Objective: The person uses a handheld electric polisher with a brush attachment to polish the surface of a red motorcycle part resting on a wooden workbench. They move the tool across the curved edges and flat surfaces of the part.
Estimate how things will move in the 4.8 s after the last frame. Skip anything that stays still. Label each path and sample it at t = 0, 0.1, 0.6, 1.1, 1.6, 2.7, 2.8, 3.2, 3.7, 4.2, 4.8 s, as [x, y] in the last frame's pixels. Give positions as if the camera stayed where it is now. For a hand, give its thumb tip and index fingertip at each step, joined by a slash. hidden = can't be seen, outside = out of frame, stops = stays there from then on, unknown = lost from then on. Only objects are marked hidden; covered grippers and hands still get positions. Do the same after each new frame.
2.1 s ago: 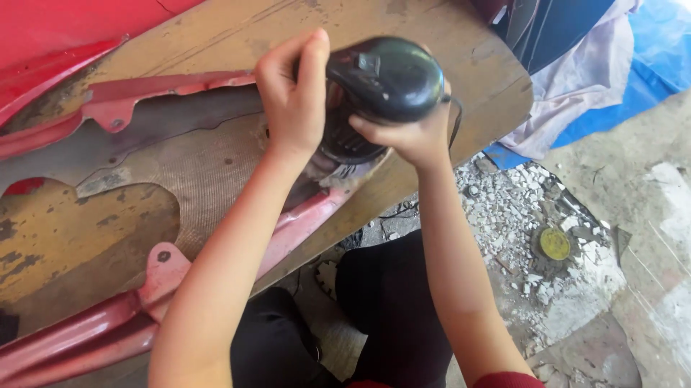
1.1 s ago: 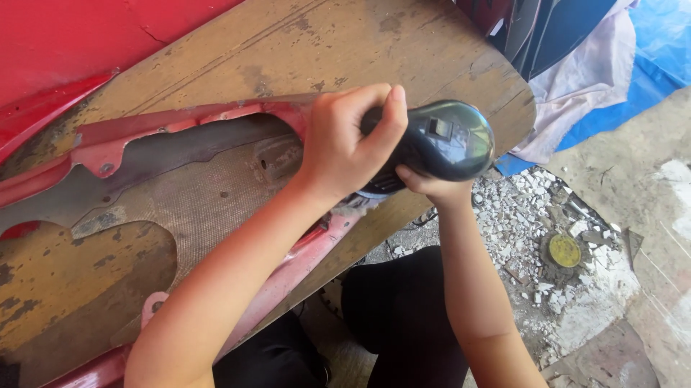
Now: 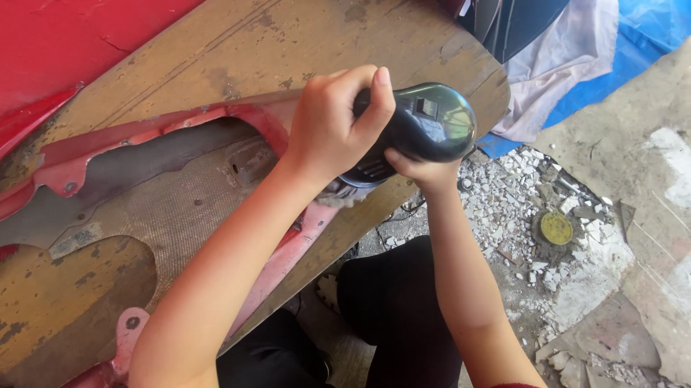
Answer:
black electric polisher: [397, 138] [403, 130] [412, 128] [405, 107] [405, 99] [362, 106] [358, 111] [345, 101] [320, 126] [273, 72] [268, 79]
left hand: [388, 74]/[377, 96] [401, 67]/[386, 90] [411, 60]/[399, 81] [400, 33]/[388, 64] [407, 23]/[399, 45] [334, 34]/[343, 56] [328, 41]/[337, 64] [311, 28]/[321, 51] [267, 51]/[278, 88] [197, 2]/[224, 41] [189, 6]/[216, 49]
right hand: [390, 154]/[414, 110] [397, 145]/[423, 103] [404, 140]/[433, 94] [402, 115]/[426, 73] [407, 101]/[432, 61] [367, 110]/[394, 61] [363, 118]/[389, 67] [350, 105]/[374, 61] [315, 133]/[337, 84] [249, 77]/[273, 28] [238, 88]/[254, 20]

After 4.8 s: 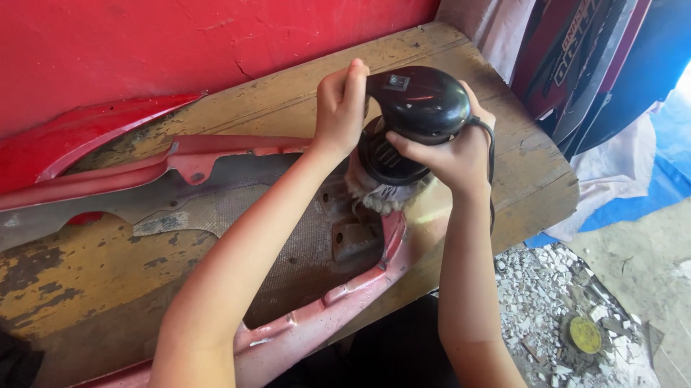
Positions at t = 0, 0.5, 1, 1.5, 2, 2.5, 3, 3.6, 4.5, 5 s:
black electric polisher: [406, 131] [384, 149] [463, 126] [503, 123] [494, 119] [475, 108] [425, 99] [384, 101] [323, 103] [296, 96]
left hand: [356, 62]/[358, 96] [324, 90]/[338, 119] [448, 54]/[440, 87] [502, 45]/[488, 76] [490, 44]/[483, 70] [469, 36]/[462, 64] [394, 23]/[393, 57] [333, 31]/[339, 65] [283, 25]/[294, 59] [245, 19]/[260, 58]
right hand: [391, 136]/[421, 87] [372, 157]/[394, 105] [458, 129]/[485, 101] [501, 121]/[525, 97] [491, 116]/[512, 95] [476, 102]/[503, 85] [413, 90]/[440, 63] [367, 95]/[380, 71] [309, 99]/[324, 79] [280, 92]/[292, 73]

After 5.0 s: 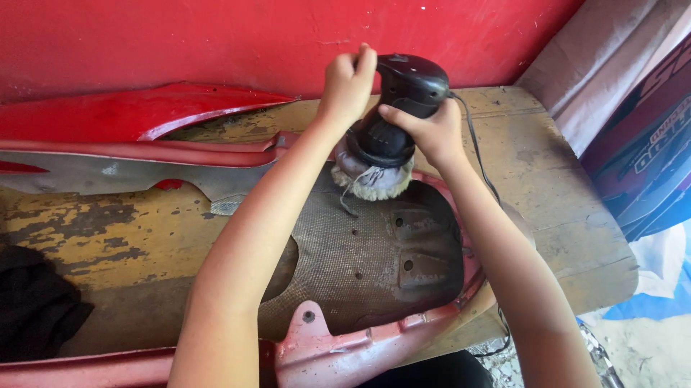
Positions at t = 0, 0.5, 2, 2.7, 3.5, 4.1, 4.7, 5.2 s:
black electric polisher: [393, 119] [374, 116] [326, 103] [306, 106] [366, 156] [348, 229] [356, 271] [380, 291]
left hand: [369, 44]/[366, 78] [353, 38]/[348, 74] [284, 23]/[288, 63] [249, 27]/[257, 70] [329, 82]/[326, 122] [306, 190]/[307, 221] [310, 231]/[304, 269] [341, 255]/[343, 277]
right hand: [387, 112]/[399, 99] [367, 109]/[378, 98] [316, 96]/[327, 77] [291, 105]/[307, 77] [358, 160]/[370, 127] [346, 250]/[356, 194] [347, 304]/[357, 243] [374, 315]/[385, 250]

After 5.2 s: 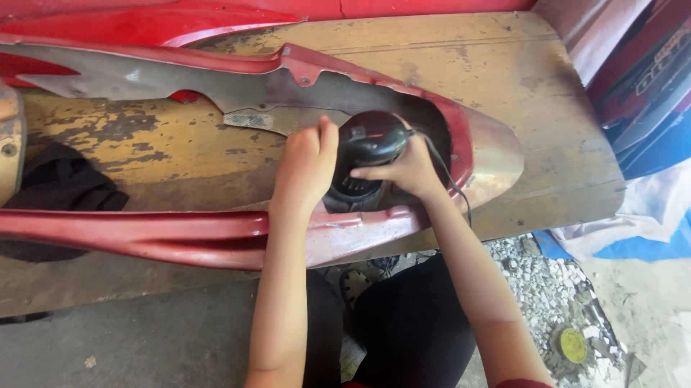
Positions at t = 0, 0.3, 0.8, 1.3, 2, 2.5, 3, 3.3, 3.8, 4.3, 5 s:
black electric polisher: [363, 157] [394, 166] [400, 165] [419, 161] [438, 158] [417, 161] [396, 130] [395, 124] [401, 113] [381, 97] [377, 100]
left hand: [330, 117]/[332, 147] [357, 130]/[360, 162] [357, 133]/[359, 156] [374, 130]/[375, 148] [394, 131]/[393, 143] [373, 129]/[372, 142] [369, 85]/[364, 110] [369, 81]/[370, 104] [373, 72]/[368, 95] [350, 57]/[356, 77] [353, 53]/[347, 79]
right hand: [357, 177]/[369, 126] [383, 189]/[397, 137] [388, 183]/[409, 128] [400, 181]/[426, 131] [420, 178]/[453, 134] [401, 178]/[435, 127] [381, 140]/[422, 98] [383, 132]/[402, 92] [384, 117]/[408, 80] [366, 100]/[386, 61] [362, 107]/[380, 69]

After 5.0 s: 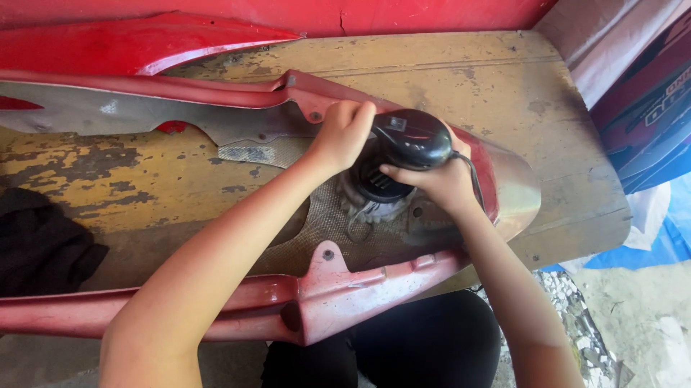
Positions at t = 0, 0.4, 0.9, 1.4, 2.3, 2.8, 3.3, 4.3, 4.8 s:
black electric polisher: [397, 157] [387, 156] [387, 155] [391, 159] [386, 200] [375, 205] [363, 201] [355, 156] [369, 160]
left hand: [369, 102]/[360, 127] [357, 104]/[349, 127] [355, 103]/[349, 126] [364, 108]/[360, 132] [360, 160]/[350, 184] [343, 165]/[337, 192] [330, 165]/[324, 193] [329, 103]/[325, 128] [345, 108]/[344, 128]
right hand: [386, 171]/[405, 129] [375, 167]/[395, 127] [376, 168]/[395, 126] [382, 173]/[400, 132] [381, 222]/[385, 186] [373, 230]/[377, 181] [363, 226]/[362, 183] [350, 174]/[359, 135] [365, 175]/[376, 140]

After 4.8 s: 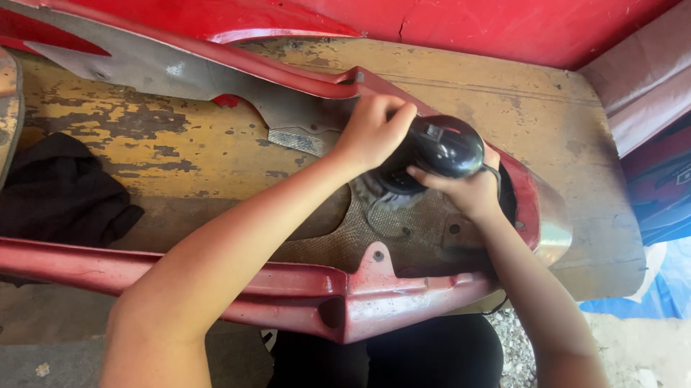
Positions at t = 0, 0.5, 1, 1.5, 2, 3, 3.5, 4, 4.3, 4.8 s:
black electric polisher: [421, 161] [413, 155] [418, 171] [425, 153] [447, 158] [415, 209] [422, 224] [443, 233] [451, 230] [457, 214]
left hand: [411, 106]/[401, 125] [401, 100]/[389, 122] [405, 113]/[390, 134] [410, 94]/[396, 118] [434, 101]/[420, 121] [394, 149]/[375, 176] [391, 168]/[373, 201] [417, 181]/[395, 209] [433, 173]/[408, 194] [436, 155]/[414, 177]
right hand: [413, 175]/[431, 143] [406, 170]/[420, 136] [417, 187]/[427, 146] [420, 168]/[435, 131] [441, 173]/[456, 143] [413, 230]/[429, 184] [424, 253]/[430, 205] [446, 265]/[453, 215] [453, 257]/[466, 212] [463, 239]/[474, 195]

